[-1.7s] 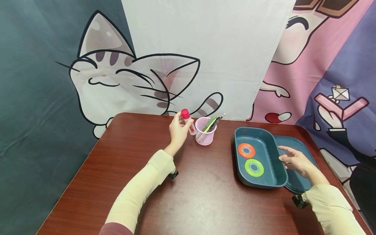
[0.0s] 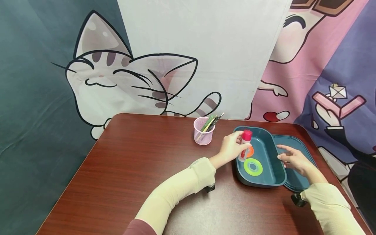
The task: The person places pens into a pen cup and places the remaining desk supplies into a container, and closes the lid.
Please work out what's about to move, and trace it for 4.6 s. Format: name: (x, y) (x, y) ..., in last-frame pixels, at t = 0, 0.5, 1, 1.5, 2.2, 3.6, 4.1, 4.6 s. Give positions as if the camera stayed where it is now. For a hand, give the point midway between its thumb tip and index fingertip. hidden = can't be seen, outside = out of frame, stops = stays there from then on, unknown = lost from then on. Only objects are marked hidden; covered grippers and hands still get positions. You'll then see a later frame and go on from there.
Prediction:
clear glue bottle with red cap: (245, 146) (252, 158) (257, 165) (260, 171) (258, 178) stops
left hand: (249, 139) (259, 155) (264, 164) (267, 172) (266, 175) (237, 140) (236, 144) (237, 145)
right hand: (277, 152) (277, 152) (278, 152) (278, 152) (278, 152) (315, 159) (318, 167) (321, 173)

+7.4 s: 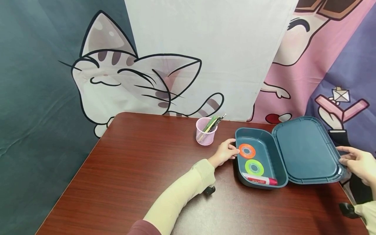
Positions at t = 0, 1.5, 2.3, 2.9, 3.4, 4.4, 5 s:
dark teal container lid: (306, 149) (292, 145) (292, 149) (285, 149) (276, 150) (267, 147) (267, 150)
left hand: (239, 146) (239, 146) (238, 146) (238, 146) (238, 146) (238, 142) (247, 136)
right hand: (341, 153) (308, 144) (302, 142) (290, 142) (273, 145) (255, 150) (250, 152)

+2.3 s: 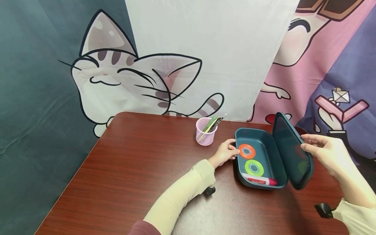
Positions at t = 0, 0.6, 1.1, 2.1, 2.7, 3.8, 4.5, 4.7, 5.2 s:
dark teal container lid: (292, 149) (285, 149) (276, 150) (267, 148) (267, 150) (264, 154) (261, 155) stops
left hand: (238, 146) (238, 147) (238, 147) (239, 143) (247, 137) (245, 140) (241, 142) (240, 144) (239, 146)
right hand: (302, 142) (291, 143) (273, 145) (255, 150) (250, 152) (277, 148) (277, 150) stops

